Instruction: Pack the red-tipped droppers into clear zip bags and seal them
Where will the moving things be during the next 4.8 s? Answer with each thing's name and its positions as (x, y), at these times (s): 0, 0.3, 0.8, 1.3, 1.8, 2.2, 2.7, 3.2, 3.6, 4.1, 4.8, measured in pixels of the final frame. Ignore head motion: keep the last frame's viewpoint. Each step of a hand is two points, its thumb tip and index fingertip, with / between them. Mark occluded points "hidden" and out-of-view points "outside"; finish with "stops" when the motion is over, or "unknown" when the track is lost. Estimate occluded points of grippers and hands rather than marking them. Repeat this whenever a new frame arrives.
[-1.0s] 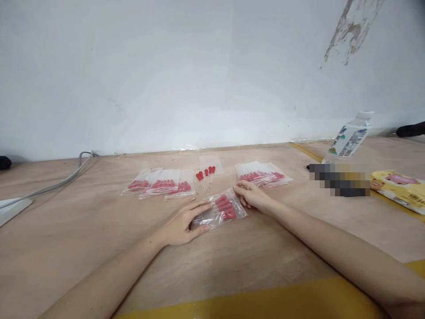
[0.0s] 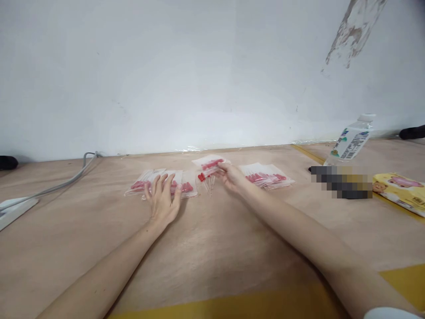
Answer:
clear zip bag of droppers: (210, 166) (183, 185) (180, 182) stops
clear zip bag: (212, 165) (212, 165) (217, 166) (233, 164) (212, 202) (217, 204) (215, 211) stops
red-tipped dropper: (215, 176) (215, 176) (215, 176) (215, 176) (215, 176) (227, 182) (233, 181) (245, 192) (234, 198) (228, 207) (221, 216)
left hand: (178, 186)/(175, 175) (181, 190)/(180, 180) (187, 196)/(184, 184) (188, 196)/(185, 184) (188, 189)/(191, 184) (213, 226)/(221, 208) (210, 225)/(217, 210) (209, 225)/(217, 210) (209, 225)/(216, 204) (209, 225)/(215, 206) (206, 219)/(215, 211)
right hand: (217, 165)/(217, 164) (185, 171)/(185, 185) (221, 174)/(222, 176) (237, 176)/(234, 176) (217, 213)/(223, 214) (230, 179)/(230, 178) (242, 173)/(245, 173) (255, 180)/(258, 180) (246, 192)/(247, 190) (235, 209)/(236, 205) (235, 190)/(237, 194)

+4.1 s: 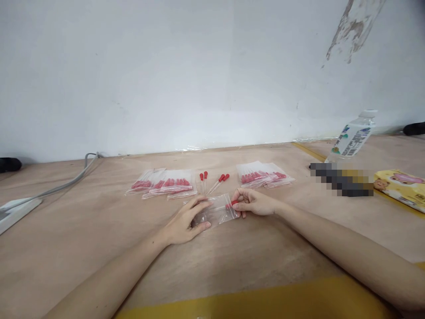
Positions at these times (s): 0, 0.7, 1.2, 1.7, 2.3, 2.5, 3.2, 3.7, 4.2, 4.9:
red-tipped dropper: (227, 206) (220, 215) stops
red-tipped dropper: (220, 183) (220, 183) (219, 182) (250, 193) (233, 203) (228, 207) (216, 210) (216, 210) (216, 210) (217, 213)
red-tipped dropper: (216, 184) (216, 184) (216, 184) (216, 184) (216, 184) (216, 184) (216, 184) (235, 181) (249, 192) (229, 204)
right hand: (235, 207)/(235, 203) (235, 189)/(236, 193) (222, 174)/(226, 176) (261, 172)/(263, 177) (241, 205)/(239, 197) (235, 206)/(238, 204) (240, 186)/(235, 182) (249, 180)/(244, 181) (261, 187)/(256, 187) (243, 203)/(239, 199)

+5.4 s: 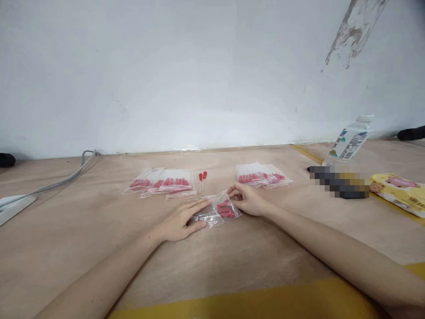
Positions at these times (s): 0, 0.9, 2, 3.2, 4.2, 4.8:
red-tipped dropper: (204, 181) (208, 181) (246, 190) (216, 204) hidden hidden
red-tipped dropper: (201, 183) (201, 183) (201, 183) (201, 183) hidden (235, 193)
right hand: (229, 204)/(228, 196) (209, 169)/(209, 172) (252, 180)/(258, 180) (232, 193)/(234, 187) unknown

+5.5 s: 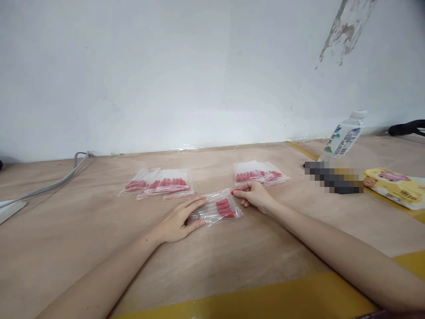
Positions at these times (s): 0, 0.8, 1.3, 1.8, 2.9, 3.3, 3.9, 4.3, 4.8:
clear zip bag: (216, 207) (216, 207) (216, 207) (216, 206) (217, 208) (225, 184) (179, 182) (174, 181) hidden
red-tipped dropper: (225, 196) (216, 200) (214, 201) (215, 199) hidden hidden hidden hidden hidden
stack of filled zip bags: (260, 173) (260, 173) (260, 173) (260, 173) (260, 173) (260, 173) (260, 173) (257, 174) (204, 175)
left hand: (203, 221)/(209, 200) (203, 221)/(210, 200) (203, 220)/(210, 200) (203, 220)/(209, 200) (202, 220)/(208, 202) (185, 192)/(182, 183) (166, 184)/(162, 176) (195, 198)/(195, 187) (196, 191)/(196, 176)
right hand: (232, 193)/(237, 193) (226, 198)/(228, 194) (228, 196)/(225, 194) (225, 193)/(225, 191) (220, 198)/(226, 200) (235, 172)/(236, 175) (188, 177)/(190, 180) (258, 172)/(260, 165) (201, 180)/(206, 172)

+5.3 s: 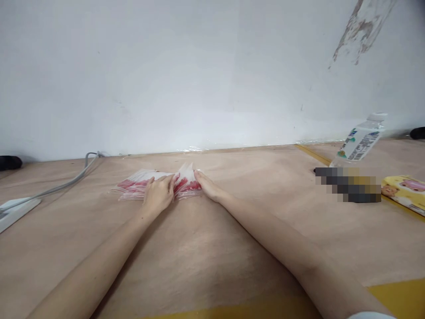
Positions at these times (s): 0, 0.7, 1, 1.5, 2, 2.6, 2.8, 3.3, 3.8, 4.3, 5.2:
stack of filled zip bags: (188, 181) (198, 182) stops
clear zip bag of droppers: hidden (223, 181) (224, 182) (227, 179) (227, 179) (231, 181) (232, 181) (232, 181) (238, 180) (274, 177) (278, 178)
clear zip bag of droppers: hidden hidden hidden hidden hidden hidden hidden hidden hidden (194, 177) (224, 182)
left hand: (176, 179)/(178, 180) (225, 198)/(226, 184) (216, 197)/(220, 188) (232, 192)/(233, 192) (235, 190)/(232, 194) (224, 189)/(223, 192) (220, 189)/(218, 192) (221, 191)/(218, 190) (189, 189)/(189, 180) (189, 174)/(193, 171) (219, 198)/(222, 194)

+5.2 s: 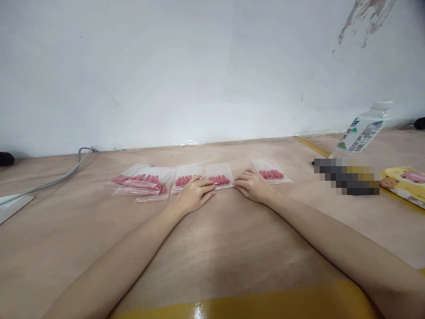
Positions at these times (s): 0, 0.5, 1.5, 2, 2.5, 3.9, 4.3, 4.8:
clear zip bag of droppers: (218, 176) (218, 174) (222, 175) (222, 175) (222, 174) (270, 169) stops
clear zip bag of droppers: (189, 176) (189, 176) (189, 176) (189, 176) (190, 176) (218, 176) stops
left hand: (214, 192)/(217, 189) (229, 185)/(229, 185) (215, 184)/(213, 188) (213, 183)/(209, 188) (201, 190)/(200, 176) (213, 192)/(220, 187) (220, 191)/(223, 184) (231, 183)/(231, 185)
right hand: (235, 185)/(234, 187) (234, 184)/(233, 185) (239, 183)/(240, 186) (239, 183)/(240, 185) (231, 178)/(219, 177) (235, 183)/(235, 185) stops

